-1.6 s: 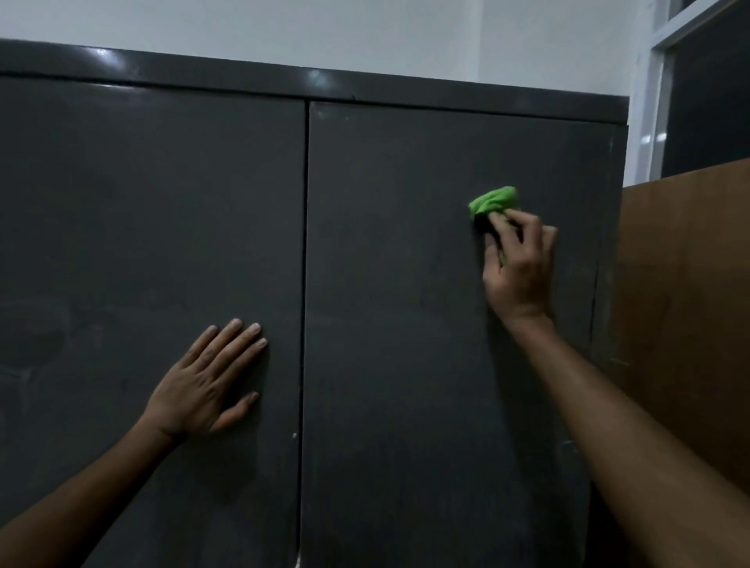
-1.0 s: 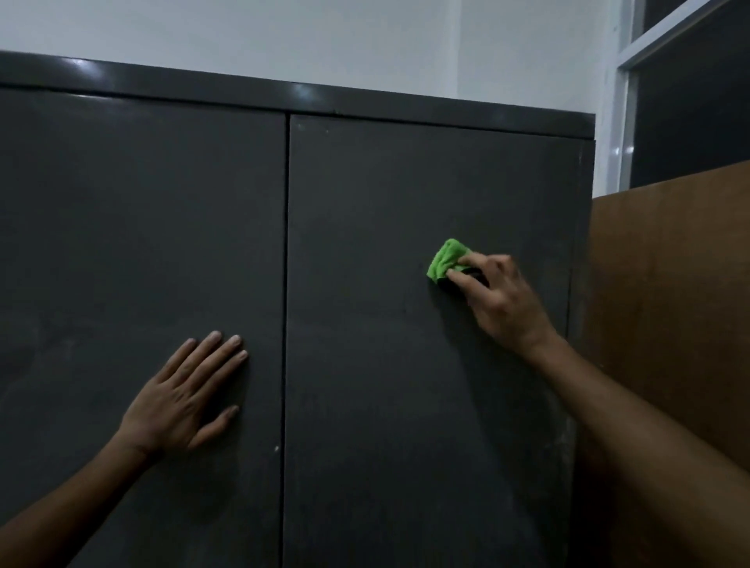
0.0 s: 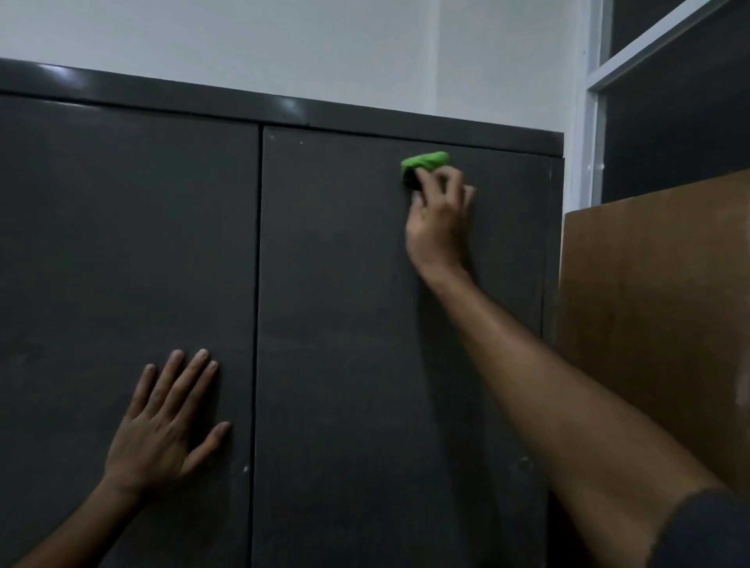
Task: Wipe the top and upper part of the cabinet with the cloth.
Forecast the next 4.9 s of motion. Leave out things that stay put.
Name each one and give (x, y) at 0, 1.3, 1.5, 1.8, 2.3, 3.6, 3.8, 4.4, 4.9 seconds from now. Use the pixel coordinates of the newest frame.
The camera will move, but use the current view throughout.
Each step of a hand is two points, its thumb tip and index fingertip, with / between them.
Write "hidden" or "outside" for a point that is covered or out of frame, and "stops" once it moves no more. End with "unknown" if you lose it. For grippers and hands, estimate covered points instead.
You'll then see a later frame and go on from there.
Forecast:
green and black cleaning cloth: (423, 167) (500, 272) (466, 350) (462, 331) (455, 390) (489, 357) (558, 313) (474, 295) (406, 317)
right hand: (421, 197)/(419, 171) (489, 300)/(494, 280) (484, 378)/(468, 358) (472, 364)/(463, 342) (475, 428)/(461, 401) (487, 386)/(494, 360) (539, 325)/(556, 312) (460, 322)/(473, 295) (402, 346)/(403, 321)

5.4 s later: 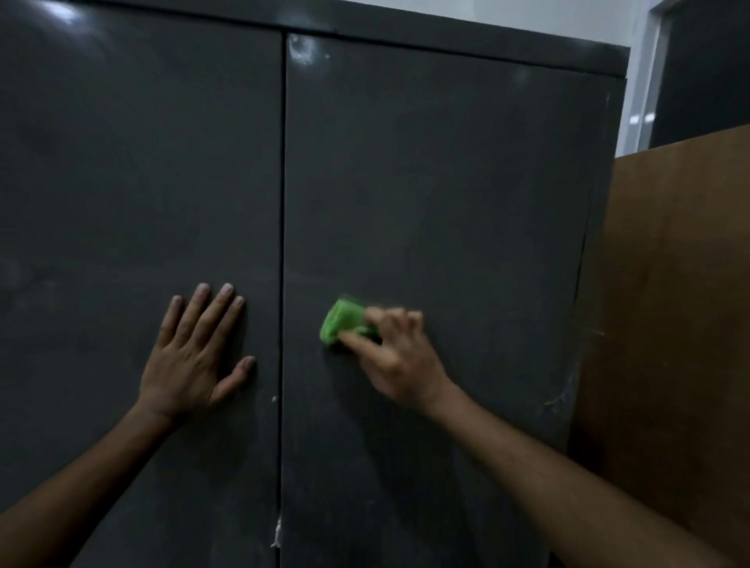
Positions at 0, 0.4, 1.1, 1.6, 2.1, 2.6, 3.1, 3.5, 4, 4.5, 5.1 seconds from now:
green and black cleaning cloth: (347, 322) (324, 281) (335, 220) (278, 227) (191, 276) (122, 354) (79, 304) (35, 359) (56, 336) (88, 286) outside
left hand: (248, 351)/(230, 291) (247, 352)/(230, 293) (247, 354)/(232, 296) (165, 365)/(143, 306) (86, 382)/(62, 319) (89, 380)/(65, 320) outside outside outside stops
right hand: (362, 343)/(343, 323) (333, 314)/(320, 286) (342, 251)/(334, 221) (279, 260)/(272, 229) (204, 311)/(183, 283) (152, 369)/(120, 354) (114, 318)/(82, 302) (64, 375)/(29, 355) (41, 308)/(62, 313) (105, 280)/(106, 252) outside

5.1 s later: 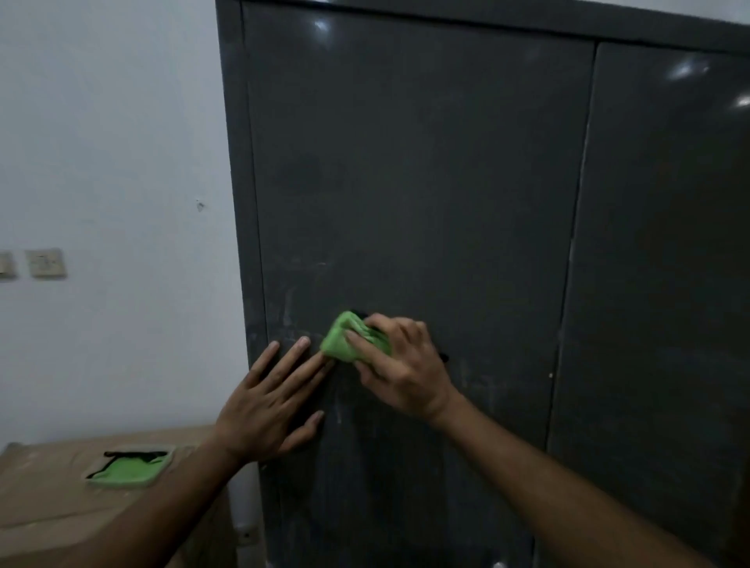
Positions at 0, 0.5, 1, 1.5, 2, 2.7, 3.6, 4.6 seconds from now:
green and black cleaning cloth: (354, 337) (345, 301) (286, 209) (275, 245) (298, 369) (269, 289) (499, 349) (553, 381)
left hand: (320, 405)/(325, 351) (317, 414)/(323, 370) (320, 415)/(323, 378) (314, 424)/(324, 391) (296, 444)/(314, 409) (297, 458)/(314, 418) (346, 449)/(362, 400) (346, 452)/(360, 400)
right hand: (358, 354)/(349, 324) (352, 310)/(344, 286) (299, 231)/(291, 200) (288, 269)/(275, 239) (321, 375)/(294, 356) (281, 315)/(265, 285) (489, 352)/(509, 339) (538, 390)/(565, 373)

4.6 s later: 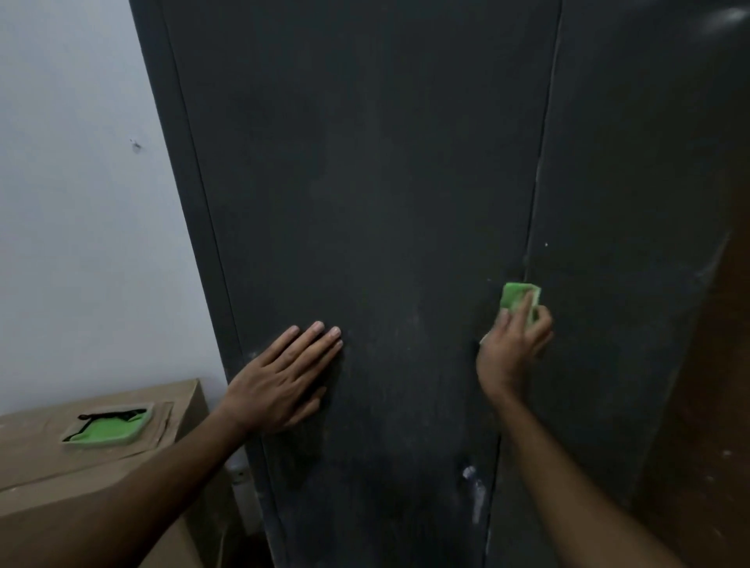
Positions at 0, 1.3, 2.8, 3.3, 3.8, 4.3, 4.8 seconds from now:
green and black cleaning cloth: (518, 303) (598, 291) (537, 132) (518, 161) (577, 104) (523, 179) (530, 220)
left hand: (322, 386)/(332, 336) (470, 340)/(479, 292) (476, 344)/(483, 300) (470, 346)/(480, 302) (470, 349)/(480, 304) (479, 343)/(480, 305) (473, 347)/(483, 302)
right hand: (504, 313)/(529, 295) (592, 299)/(608, 282) (535, 157)/(539, 122) (521, 189)/(520, 154) (595, 94)/(592, 66) (530, 197)/(529, 168) (532, 229)/(524, 205)

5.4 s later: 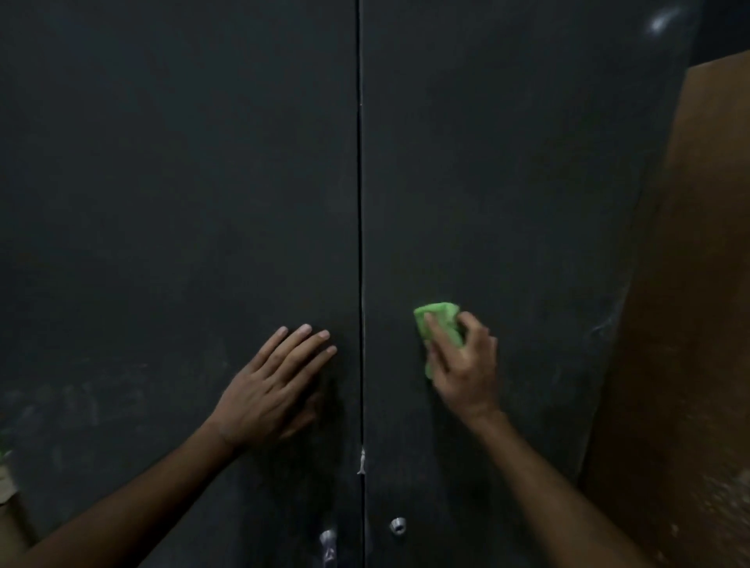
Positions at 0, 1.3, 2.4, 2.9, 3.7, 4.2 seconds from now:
green and black cleaning cloth: (438, 328) (579, 329) (587, 148) (601, 289) (552, 327) (580, 389)
left hand: (319, 388)/(328, 339) (405, 364)/(416, 314) (403, 369)/(410, 317) (402, 365)/(412, 316) (429, 355)/(417, 309) (425, 363)/(414, 314)
right hand: (431, 339)/(430, 309) (566, 332)/(590, 314) (565, 158)/(590, 126) (581, 295)/(605, 278) (559, 349)/(549, 322) (603, 410)/(592, 375)

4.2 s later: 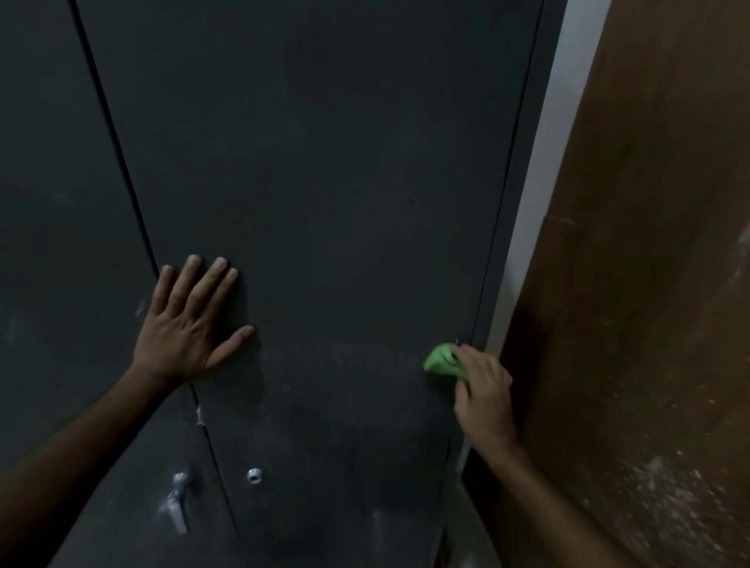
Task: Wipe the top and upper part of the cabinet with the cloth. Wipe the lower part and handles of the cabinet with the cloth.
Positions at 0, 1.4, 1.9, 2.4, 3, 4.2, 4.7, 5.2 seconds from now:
green and black cleaning cloth: (445, 361) (400, 341) (314, 309) (211, 352) (152, 311) outside outside outside
left hand: (249, 320)/(225, 263) (239, 323)/(222, 268) (215, 326)/(222, 271) (141, 320)/(166, 273) (40, 376)/(18, 316) outside outside outside
right hand: (468, 385)/(459, 346) (413, 366)/(403, 337) (322, 333)/(305, 305) (225, 359)/(193, 340) (188, 325)/(151, 293) (106, 291)/(76, 273) (132, 284)/(107, 268) (128, 285)/(101, 251)

